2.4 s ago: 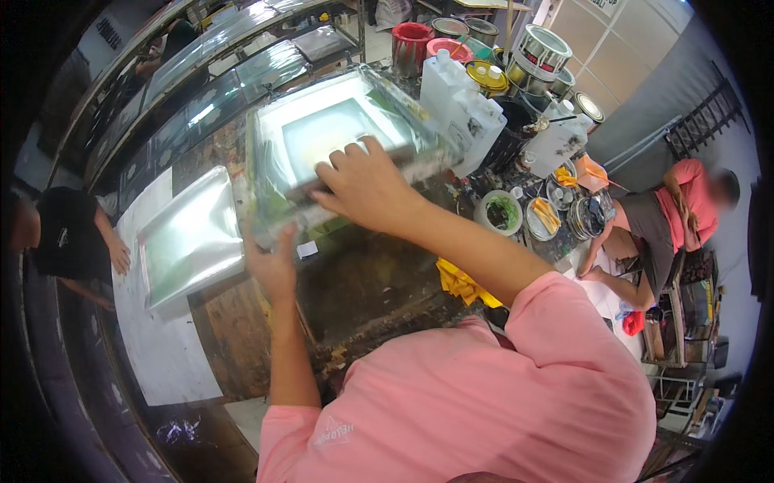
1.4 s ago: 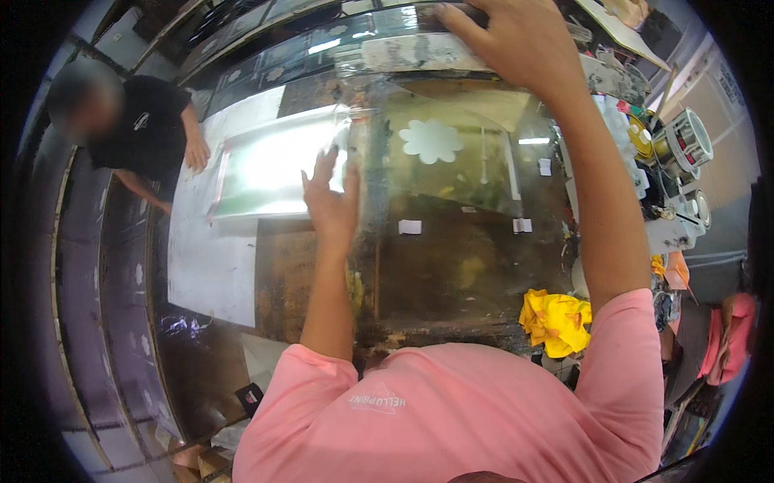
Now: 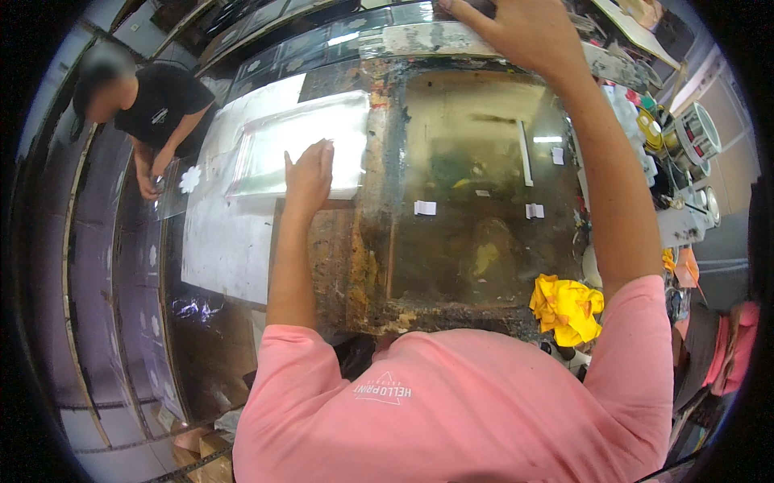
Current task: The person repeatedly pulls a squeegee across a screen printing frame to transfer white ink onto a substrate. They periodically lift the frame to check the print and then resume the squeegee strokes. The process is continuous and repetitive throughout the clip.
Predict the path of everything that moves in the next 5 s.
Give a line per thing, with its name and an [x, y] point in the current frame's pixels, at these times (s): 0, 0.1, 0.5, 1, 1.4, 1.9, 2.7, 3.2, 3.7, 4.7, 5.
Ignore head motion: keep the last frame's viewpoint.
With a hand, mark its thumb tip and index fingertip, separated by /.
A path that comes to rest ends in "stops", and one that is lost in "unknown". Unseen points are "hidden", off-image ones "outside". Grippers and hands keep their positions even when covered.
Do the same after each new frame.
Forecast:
screen printing frame: [478, 40] [480, 43] [484, 50] [481, 58] [473, 57] [471, 60] [483, 137] [479, 134] [488, 135] [524, 55] [512, 52]
wooden squeegee: [484, 6] hidden hidden hidden hidden hidden [495, 164] [485, 92] [501, 187] [501, 15] [498, 16]
clear plastic sheet: [302, 147] [339, 144] [468, 150] [470, 157] [470, 156] [472, 155] hidden hidden hidden [544, 134] [425, 129]
left hand: [328, 148]/[329, 143] [376, 156]/[368, 150] [524, 231]/[506, 173] [539, 243]/[524, 183] [540, 242]/[528, 182] [466, 143]/[411, 116] [443, 235]/[406, 187] [445, 231]/[400, 180] [442, 209]/[401, 170] [408, 150]/[390, 125] [306, 161]/[293, 142]
right hand: [448, 4]/[495, 16] [447, 3]/[492, 15] outside/[494, 15] outside outside/[490, 3] [454, 30]/[488, 14] [471, 174]/[479, 158] [465, 98]/[474, 90] [476, 188]/[493, 172] [435, 7]/[482, 10] [437, 15]/[483, 17]

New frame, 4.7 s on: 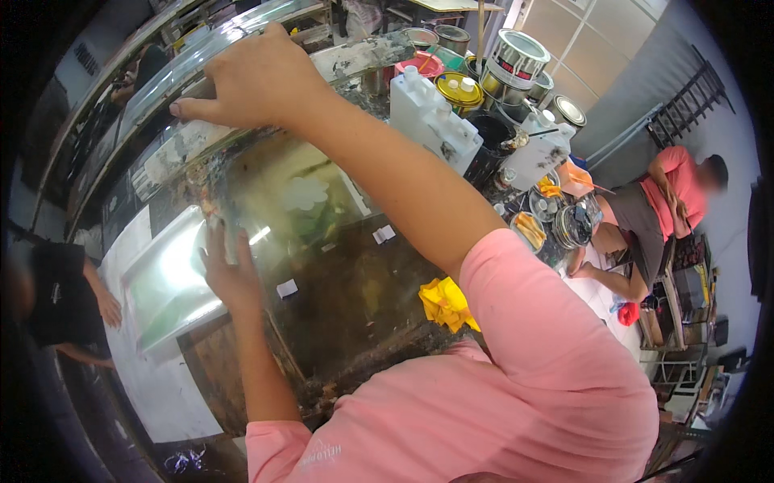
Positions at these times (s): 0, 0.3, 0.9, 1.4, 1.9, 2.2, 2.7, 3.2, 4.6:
screen printing frame: [284, 106] [272, 111] [268, 119] [247, 124] [252, 107] [242, 117] [240, 125] [259, 158] [305, 188]
wooden squeegee: [248, 82] [246, 85] [249, 89] [244, 83] hidden hidden hidden [261, 115] [323, 184]
clear plastic sheet: [300, 196] [226, 237] [156, 288] [77, 389] [77, 389] [77, 389] hidden hidden hidden
clear plastic sheet: hidden hidden hidden [168, 280] [260, 224] [300, 209] [305, 213] [282, 232] hidden
left hand: [246, 244]/[222, 229] [178, 293]/[161, 280] [166, 312]/[142, 308] [198, 290]/[193, 281] [352, 257]/[311, 222] [398, 252]/[354, 206] [403, 256]/[361, 211] [233, 227]/[216, 206] [317, 291]/[260, 269]
right hand: [184, 119]/[234, 86] [188, 125]/[239, 91] [192, 134]/[237, 98] [193, 119]/[244, 89] [183, 102]/[237, 74] [178, 89]/[242, 66] [180, 78]/[251, 55] [217, 149]/[252, 102] [304, 208]/[309, 191]

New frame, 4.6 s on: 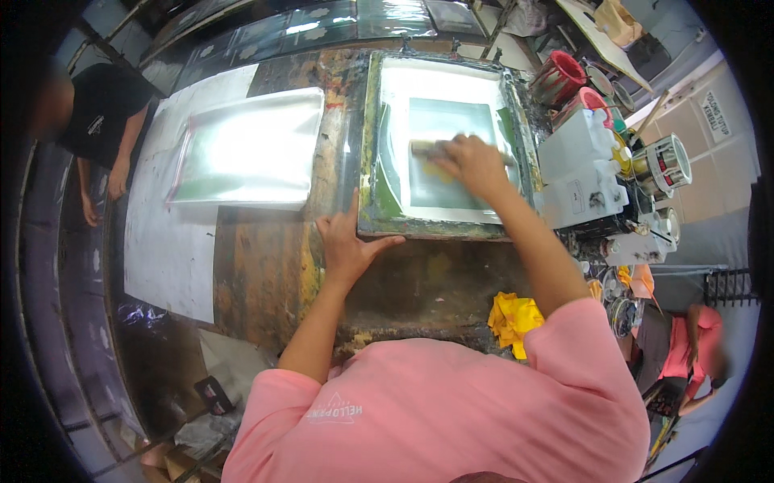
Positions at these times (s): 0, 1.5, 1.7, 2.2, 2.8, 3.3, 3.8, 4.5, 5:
screen printing frame: [447, 145] [468, 49] [465, 52] [465, 43] [477, 56] [487, 66] [469, 69] [450, 146] [444, 148]
wooden squeegee: [462, 152] [505, 18] [508, 23] [504, 12] hidden hidden hidden [469, 201] [456, 137]
clear plastic sheet: hidden [355, 149] [237, 161] [172, 196] [172, 196] [172, 196] hidden hidden hidden
clear plastic sheet: hidden hidden hidden [234, 168] [318, 177] [446, 170] [441, 172] hidden hidden
left hand: [398, 243]/[356, 191] [266, 175]/[249, 157] [196, 195]/[183, 180] [281, 185]/[273, 159] [332, 161]/[324, 159] [490, 253]/[477, 187] [492, 258]/[481, 195] [399, 232]/[359, 186] [398, 249]/[358, 192]
right hand: [433, 162]/[442, 149] [463, 9]/[508, 34] [462, 12]/[511, 38] [464, 1]/[515, 31] [459, 8]/[502, 29] [455, 2]/[493, 26] outside/[499, 20] [440, 209]/[452, 193] [430, 146]/[439, 134]

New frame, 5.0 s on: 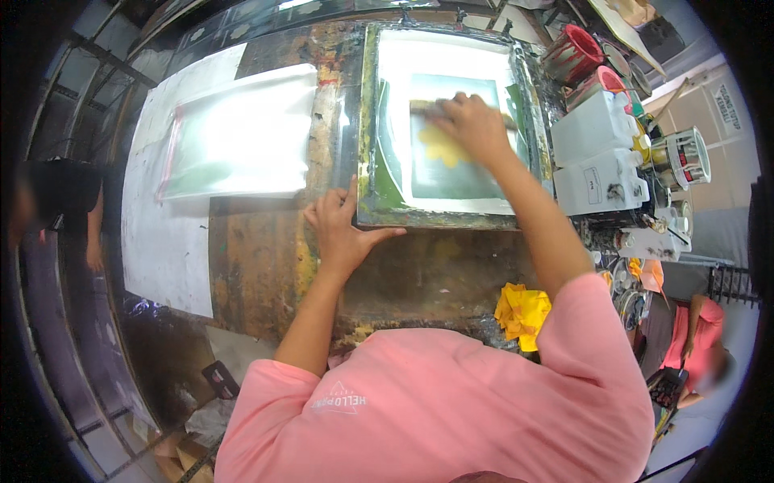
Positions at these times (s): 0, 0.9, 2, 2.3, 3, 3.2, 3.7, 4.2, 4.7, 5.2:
screen printing frame: [450, 127] [461, 128] [490, 37] [485, 37] [477, 31] [474, 28] [494, 42] [470, 41] [471, 38] [458, 129]
wooden squeegee: [462, 114] [475, 188] [521, 1] outside outside outside hidden hidden hidden [479, 174]
clear plastic sheet: hidden hidden [535, 229] [244, 161] [111, 305] [111, 305] [111, 305] [111, 305] hidden hidden
clear plastic sheet: hidden hidden hidden hidden [236, 137] [233, 142] [432, 141] [432, 144] [434, 146] hidden
left hand: [401, 236]/[355, 176] [403, 214]/[351, 163] [327, 143]/[309, 120] [198, 203]/[182, 186] [283, 165]/[272, 148] [248, 144]/[256, 136] [486, 229]/[466, 162] [506, 243]/[489, 171] [504, 231]/[489, 176] [411, 211]/[364, 165]
right hand: [434, 124]/[443, 110] [448, 192]/[467, 175] outside outside/[525, 9] outside outside/[526, 12] outside outside outside [449, 184]/[465, 166]

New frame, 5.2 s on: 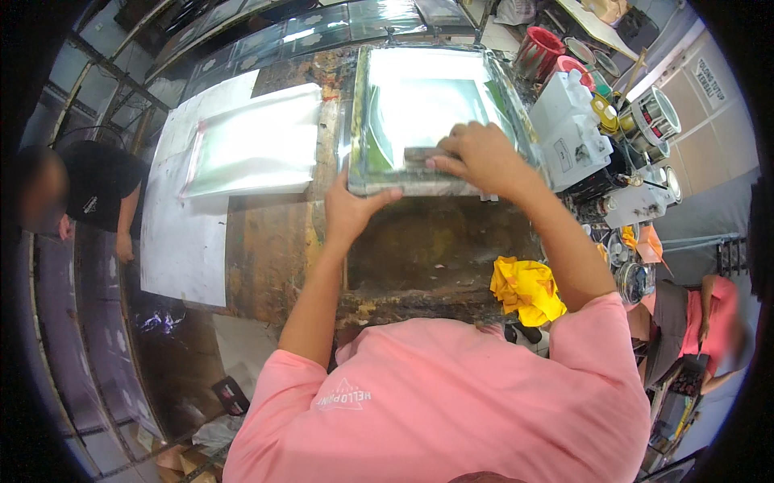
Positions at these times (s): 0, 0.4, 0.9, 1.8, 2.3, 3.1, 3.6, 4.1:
screen printing frame: [435, 121] [434, 128] [434, 123] [454, 79] [452, 32] [448, 40] [418, 19] [432, 24]
wooden squeegee: [457, 156] [448, 175] [438, 75] [464, 72] [454, 3] [453, 13] outside outside
clear plastic sheet: hidden hidden hidden [434, 135] [435, 134] [240, 149] [171, 251] [171, 251]
left hand: [402, 192]/[362, 161] [400, 222]/[358, 177] [401, 220]/[353, 170] [378, 142]/[321, 112] [399, 181]/[362, 152] [188, 205]/[174, 194] [295, 174]/[283, 156] [284, 165]/[276, 155]
right hand: [431, 164]/[446, 152] [428, 192]/[433, 173] [412, 78]/[425, 74] [425, 74]/[451, 67] outside/[448, 6] [402, 4]/[454, 19] outside outside/[456, 8]

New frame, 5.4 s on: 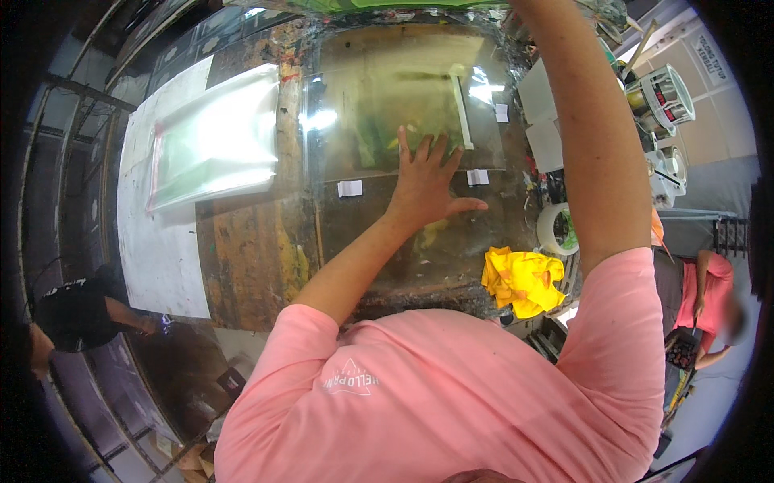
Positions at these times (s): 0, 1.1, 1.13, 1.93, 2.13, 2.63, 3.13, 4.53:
screen printing frame: [405, 6] [414, 104] [413, 103] [413, 95] [416, 96] [409, 23] outside outside
wooden squeegee: hidden [432, 155] [430, 142] [434, 117] [441, 155] outside outside outside
clear plastic sheet: [397, 123] hidden hidden hidden hidden [406, 115] [402, 101] [147, 335]
left hand: [481, 209]/[457, 149] [380, 215]/[331, 171] [380, 214]/[330, 169] [379, 203]/[321, 156] [377, 192]/[321, 148] [371, 179]/[313, 136] [348, 115]/[320, 94] [246, 139]/[248, 133]
right hand: outside [411, 171]/[415, 151] [407, 154]/[412, 135] [406, 132]/[421, 117] [414, 160]/[429, 144] outside outside outside

